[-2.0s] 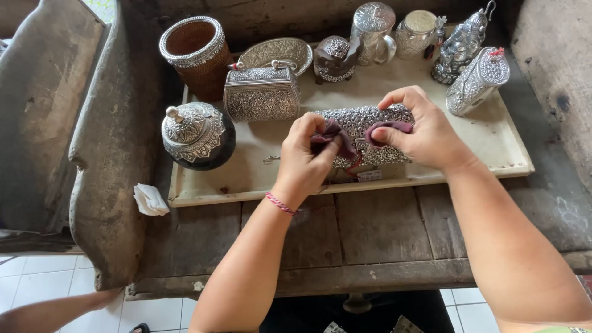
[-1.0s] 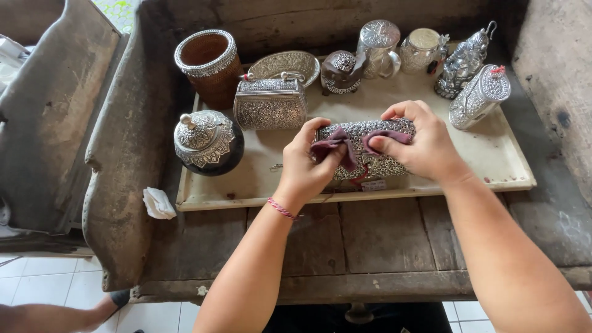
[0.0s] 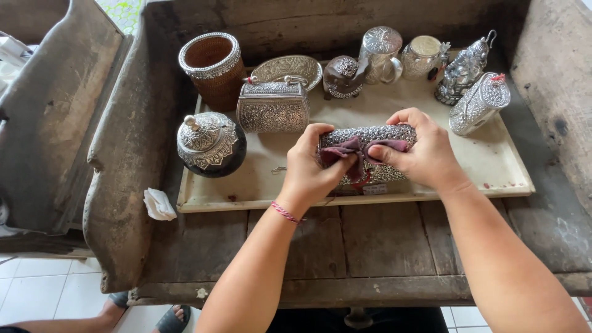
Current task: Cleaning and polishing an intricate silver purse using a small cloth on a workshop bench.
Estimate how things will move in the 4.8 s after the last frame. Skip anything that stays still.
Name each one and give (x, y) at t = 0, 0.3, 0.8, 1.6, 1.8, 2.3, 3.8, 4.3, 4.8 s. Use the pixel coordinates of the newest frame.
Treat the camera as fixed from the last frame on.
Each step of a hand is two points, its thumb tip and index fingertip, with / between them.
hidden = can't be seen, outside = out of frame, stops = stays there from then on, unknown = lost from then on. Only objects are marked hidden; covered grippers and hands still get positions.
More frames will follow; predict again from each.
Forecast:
small maroon polishing cloth: (387, 146) (399, 149) (390, 157) (389, 143) (408, 144) (417, 141) (397, 116) (405, 132) (398, 151)
left hand: (353, 157)/(331, 128) (343, 157)/(331, 127) (353, 162)/(331, 128) (356, 158)/(332, 131) (343, 157)/(333, 137) (340, 155)/(331, 130) (343, 156)/(327, 123) (337, 159)/(324, 123) (342, 161)/(328, 119)
right hand: (370, 152)/(391, 125) (375, 162)/(384, 127) (373, 170)/(389, 121) (370, 150)/(387, 126) (397, 151)/(389, 128) (403, 146)/(396, 123) (405, 123)/(405, 116) (394, 147)/(401, 108) (395, 173)/(390, 107)

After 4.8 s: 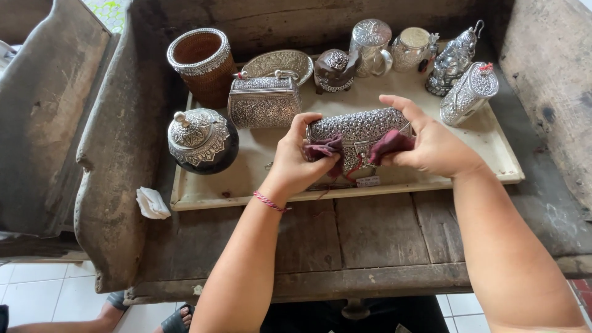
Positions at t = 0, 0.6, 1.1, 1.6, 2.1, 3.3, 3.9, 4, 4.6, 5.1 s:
small maroon polishing cloth: (325, 150) (340, 165) (331, 161) (325, 151) (327, 155) (322, 156) (323, 149) stops
small maroon polishing cloth: (390, 144) (380, 154) (384, 147) (394, 133) (395, 136) (395, 131) (392, 147) (391, 148) (394, 152) (397, 151)
left hand: (335, 156)/(321, 114) (348, 169)/(319, 114) (341, 165)/(316, 109) (335, 156)/(316, 106) (340, 161)/(320, 108) (317, 151)/(330, 151) (327, 152)/(325, 139) (324, 157)/(308, 130) (331, 161)/(320, 117) (331, 159)/(316, 115)
right hand: (388, 166)/(381, 100) (374, 174)/(378, 105) (373, 169)/(379, 107) (379, 152)/(381, 100) (375, 158)/(379, 105) (388, 134)/(376, 117) (384, 145)/(377, 113) (380, 151)/(383, 95) (390, 149)/(391, 91) (391, 148)/(398, 86)

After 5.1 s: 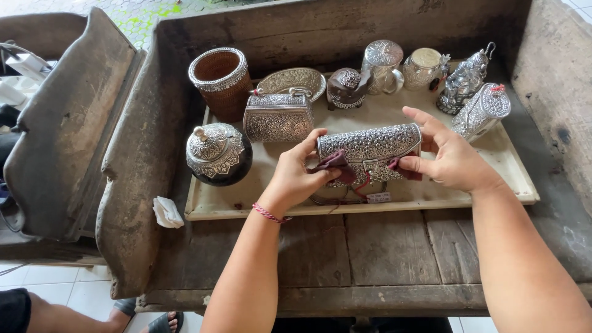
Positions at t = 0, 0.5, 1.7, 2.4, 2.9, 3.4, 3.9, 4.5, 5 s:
small maroon polishing cloth: (406, 167) (397, 165) (408, 156) (397, 191) (393, 195) (390, 194) (412, 150) (416, 148) (387, 156)
right hand: (400, 165)/(407, 104) (394, 164)/(405, 105) (395, 156)/(395, 120) (396, 158)/(395, 119) (382, 204)/(404, 191) (392, 190)/(394, 192) (408, 137)/(415, 139) (426, 145)/(423, 137) (388, 155)/(407, 132)

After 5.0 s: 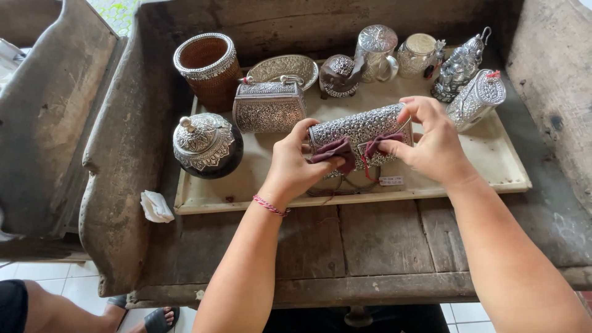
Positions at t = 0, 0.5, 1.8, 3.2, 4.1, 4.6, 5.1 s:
small maroon polishing cloth: (382, 145) (387, 150) (366, 149) (371, 144) (390, 142) (388, 149) (385, 151)
left hand: (338, 163)/(319, 124) (344, 168)/(320, 117) (348, 165)/(318, 119) (350, 155)/(322, 123) (342, 160)/(321, 125) stops
right hand: (383, 144)/(402, 121) (382, 160)/(391, 108) (360, 163)/(387, 111) (363, 150)/(388, 111) (381, 146)/(385, 116) (380, 164)/(382, 116) (379, 169)/(384, 112)

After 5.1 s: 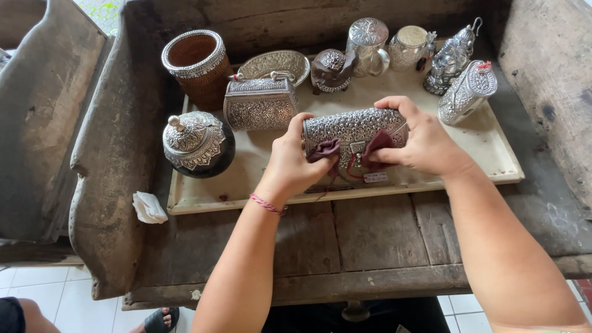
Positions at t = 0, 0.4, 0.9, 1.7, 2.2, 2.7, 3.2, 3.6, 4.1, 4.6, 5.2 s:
ornate silver clutch purse with red-string tag: (355, 139) (355, 140) (355, 135) (353, 146) stops
small maroon polishing cloth: (325, 151) (322, 162) (318, 160) (314, 156) (319, 155) (327, 155) (312, 154) (331, 172) (309, 151) (308, 152) (292, 150)
small maroon polishing cloth: (377, 146) (383, 152) (385, 150) (384, 153) (384, 150) (372, 145) (365, 143) (367, 147) (375, 140) (372, 141) (388, 161)
left hand: (335, 159)/(312, 118) (338, 172)/(315, 116) (334, 171)/(311, 98) (329, 169)/(313, 124) (336, 170)/(314, 128) (345, 169)/(316, 130) (332, 168)/(312, 128) (341, 172)/(305, 128) (330, 162)/(306, 138) (326, 162)/(305, 142) (319, 147)/(291, 129)
right hand: (371, 164)/(376, 106) (379, 167)/(376, 110) (378, 158)/(375, 102) (383, 166)/(377, 120) (381, 164)/(371, 125) (365, 147)/(367, 138) (373, 152)/(371, 146) (354, 159)/(362, 142) (360, 146)/(367, 136) (362, 157)/(367, 129) (377, 174)/(372, 129)

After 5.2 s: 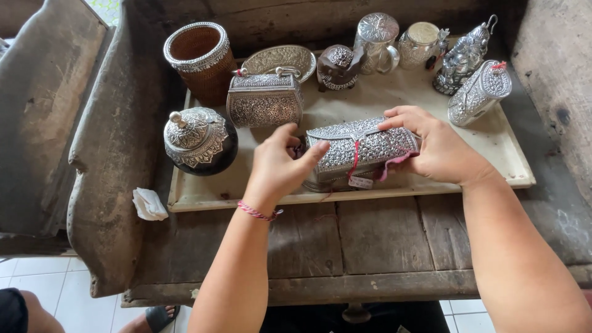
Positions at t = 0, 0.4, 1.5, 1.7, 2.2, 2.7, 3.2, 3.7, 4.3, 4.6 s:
ornate silver clutch purse with red-string tag: (361, 151) (360, 149) (373, 155) (371, 155) (370, 155) (369, 156) (368, 156) (369, 157) (364, 161) (363, 160)
small maroon polishing cloth: (297, 150) (283, 145) (289, 143) stops
small maroon polishing cloth: (396, 164) (395, 142) (403, 141) (380, 141) (381, 142) (365, 157) (365, 155) (365, 155) (364, 139) (361, 140)
left hand: (325, 147)/(297, 128) (343, 153)/(307, 138) (348, 149)/(330, 119) (356, 151)/(329, 120) (359, 157)/(328, 118) (354, 154)/(329, 119) (347, 153)/(327, 120) (345, 152)/(326, 118) (335, 143)/(324, 121) (337, 149)/(321, 123)
right hand: (384, 177)/(380, 130) (383, 163)/(389, 141) (389, 156)/(385, 128) (362, 153)/(388, 129) (364, 157)/(382, 127) (363, 155)/(375, 123) (372, 156)/(375, 125) (372, 151)/(376, 128) (355, 151)/(374, 129) (358, 153)/(368, 129)

